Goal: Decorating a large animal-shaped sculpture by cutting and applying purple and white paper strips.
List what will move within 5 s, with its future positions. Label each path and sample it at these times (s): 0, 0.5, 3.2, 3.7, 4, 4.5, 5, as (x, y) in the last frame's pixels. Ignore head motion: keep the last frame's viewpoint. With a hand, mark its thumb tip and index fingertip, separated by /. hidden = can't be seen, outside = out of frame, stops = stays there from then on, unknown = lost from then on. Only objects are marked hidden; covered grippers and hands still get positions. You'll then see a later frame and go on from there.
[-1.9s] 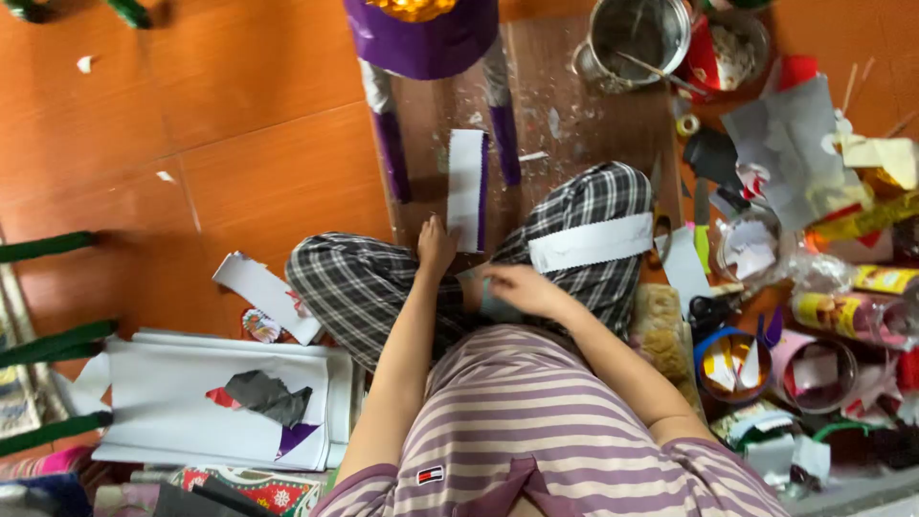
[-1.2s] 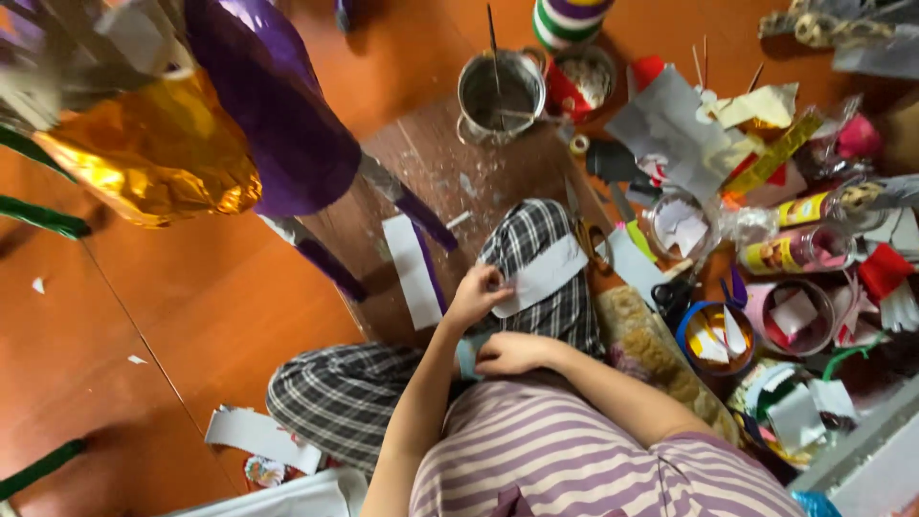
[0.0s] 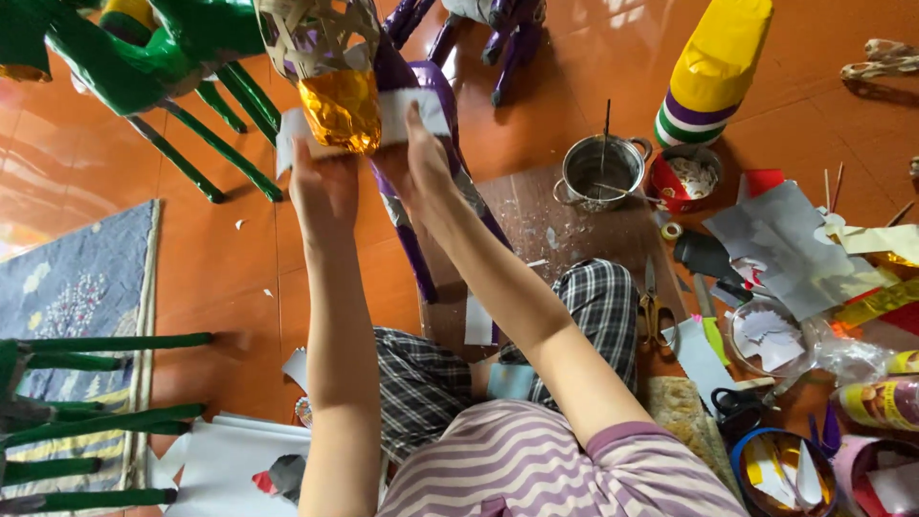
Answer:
white and purple paper strip: (382, 118) (342, 90) hidden hidden hidden hidden hidden
white and purple paper strip: (478, 316) (478, 316) (478, 316) (478, 316) (478, 316) (475, 283) (471, 283)
thin wooden glue stick: (626, 192) (626, 192) (626, 192) (626, 192) (612, 188) (584, 197) (583, 198)
left hand: (297, 132)/(323, 110) (279, 96)/(298, 97) (285, 180)/(256, 162) (479, 326)/(464, 319) (490, 329)/(469, 320) (475, 311)/(465, 309) (475, 308)/(472, 310)
right hand: (419, 101)/(386, 107) (415, 45)/(398, 59) (422, 123)/(437, 90) (559, 219)/(555, 216) (619, 195)/(620, 196) (586, 225)/(591, 220) (595, 219)/(582, 225)

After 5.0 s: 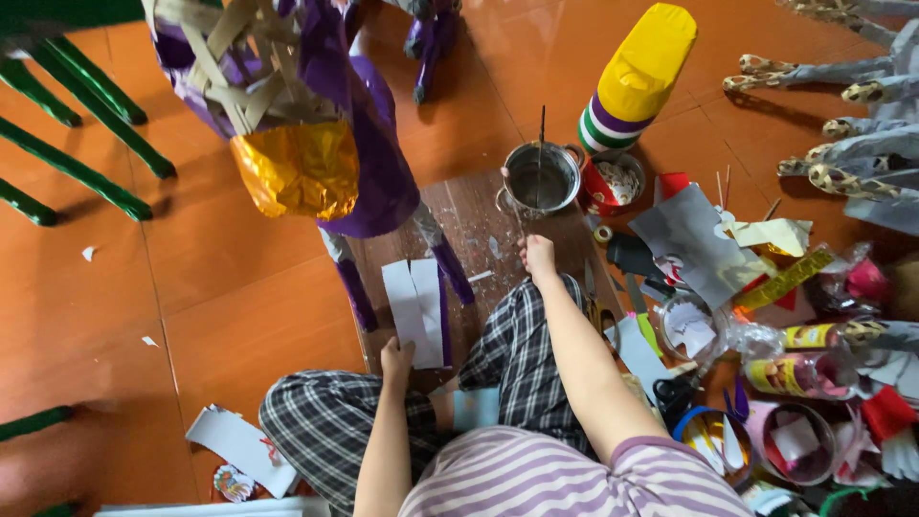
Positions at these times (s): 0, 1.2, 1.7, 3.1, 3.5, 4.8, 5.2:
white and purple paper strip: (406, 314) (409, 319) (407, 314) (401, 323) (402, 319) (389, 343) (438, 294)
thin wooden glue stick: (517, 215) (375, 306) (412, 380) (385, 307) (387, 311) (506, 229) (506, 229)
left hand: (413, 341)/(409, 343) (409, 347)/(408, 347) (405, 348)/(408, 350) (414, 375)/(399, 354) (409, 366)/(399, 349) (363, 362)/(379, 355) (246, 380)/(250, 364)
right hand: (530, 237)/(518, 243) (409, 318)/(395, 311) (450, 397)/(436, 384) (413, 329)/(402, 317) (408, 327)/(402, 318) (378, 322)/(349, 320) (444, 280)/(405, 275)

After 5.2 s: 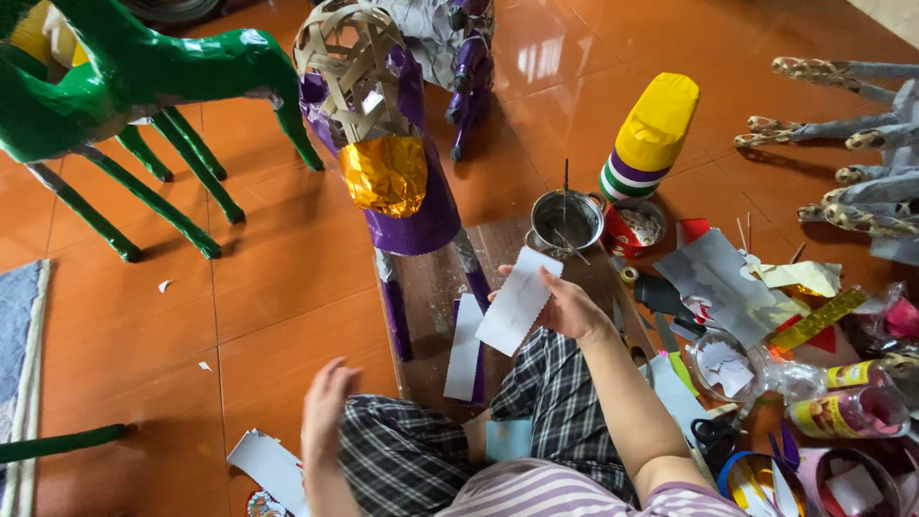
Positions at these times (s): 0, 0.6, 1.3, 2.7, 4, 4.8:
white and purple paper strip: (518, 300) (456, 283) (383, 199) (358, 150) hidden hidden
left hand: (345, 372)/(346, 361) (389, 372)/(394, 354) (323, 183)/(352, 179) (388, 155)/(299, 113) (364, 148)/(274, 112) (363, 152)/(297, 120)
right hand: (540, 269)/(500, 271) (486, 256)/(445, 249) (428, 164)/(393, 149) (394, 146)/(397, 78) (326, 177)/(306, 175) (336, 162)/(333, 153)

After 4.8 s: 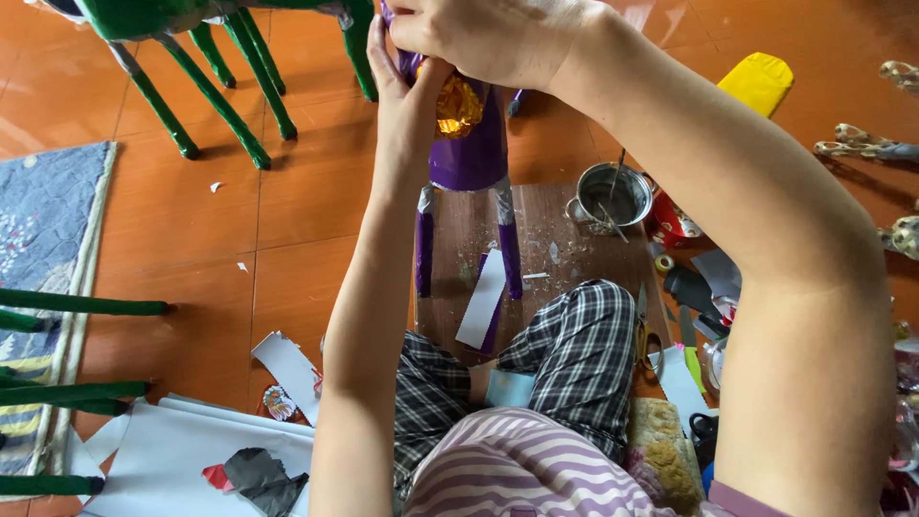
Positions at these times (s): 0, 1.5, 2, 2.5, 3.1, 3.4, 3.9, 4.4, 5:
purple paper horse sculpture: (464, 122) (464, 122) (464, 122) (464, 122) (425, 100) (376, 99) (382, 173) (298, 161) (279, 164)
left hand: (440, 52)/(377, 13) (425, 55)/(382, 25) (364, 75)/(369, 48) (372, 306)/(374, 300) (375, 307)/(377, 302) (373, 303)/(374, 299) (416, 318)/(394, 305) (386, 303)/(369, 301) (393, 299)/(363, 274)

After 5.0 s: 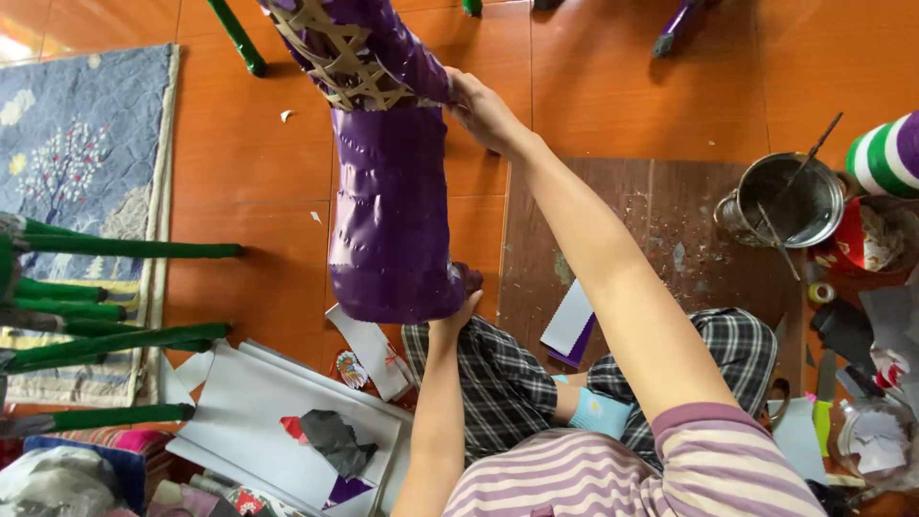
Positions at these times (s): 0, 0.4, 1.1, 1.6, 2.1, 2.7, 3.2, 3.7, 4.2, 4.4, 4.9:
purple paper horse sculpture: (388, 172) (348, 156) stops
white and purple paper strip: (572, 313) (572, 313) (572, 313) (585, 290) (549, 277) (537, 288) (535, 280) (538, 293) stops
thin wooden glue stick: (777, 240) (777, 240) (745, 227) (725, 236) (639, 327) (554, 302) (565, 366) (551, 283) (558, 273) (554, 279) (640, 261)
left hand: (482, 294)/(451, 261) (531, 316)/(518, 310) (543, 327)/(540, 314) (545, 309)/(547, 305) (548, 311)/(547, 310) (536, 321)/(533, 320) (532, 320)/(529, 319) (538, 330)/(534, 327) stops
right hand: (451, 104)/(433, 70) (536, 292)/(538, 291) (775, 258)/(777, 240) (741, 269)/(732, 262) (644, 312)/(637, 303) (569, 340)/(560, 320) (592, 405)/(582, 389) (571, 323)/(563, 303) (578, 312)/(562, 292) (580, 315)/(565, 295) (640, 285)/(641, 265)

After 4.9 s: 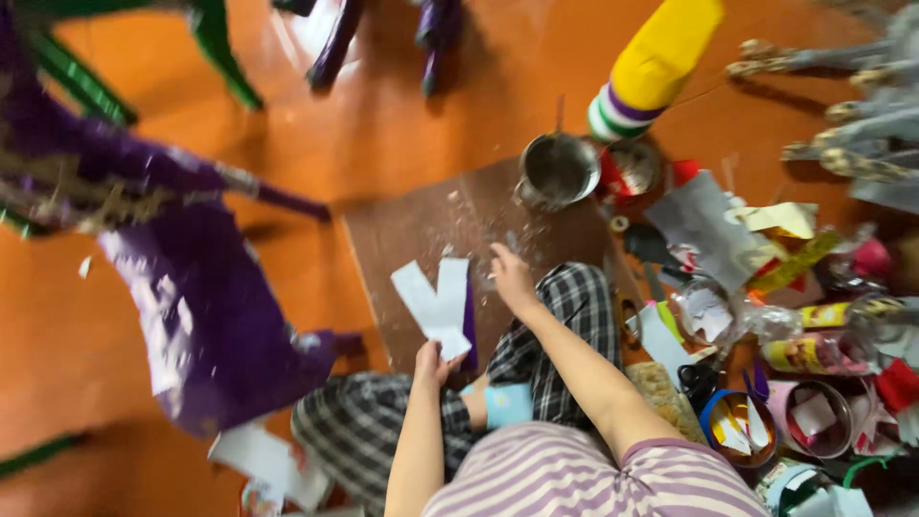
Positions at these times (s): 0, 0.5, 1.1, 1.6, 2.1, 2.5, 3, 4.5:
white and purple paper strip: (428, 309) (437, 302) (436, 299) (438, 302) (348, 340) (252, 302) (175, 208) (171, 219)
thin wooden glue stick: (495, 242) (552, 195) stops
left hand: (444, 340)/(439, 337) (447, 337)/(442, 331) (437, 330)/(432, 329) (440, 322)/(437, 323) (269, 418)/(270, 411) (128, 338)/(132, 329) (32, 198)/(66, 199) (34, 169)/(90, 174)
right hand: (498, 260)/(491, 244) (491, 284)/(471, 292) (469, 328)/(467, 326) (449, 324)/(436, 292) (396, 295)/(393, 291) (261, 227)/(269, 233) (173, 153)/(185, 174) (191, 186)/(169, 145)

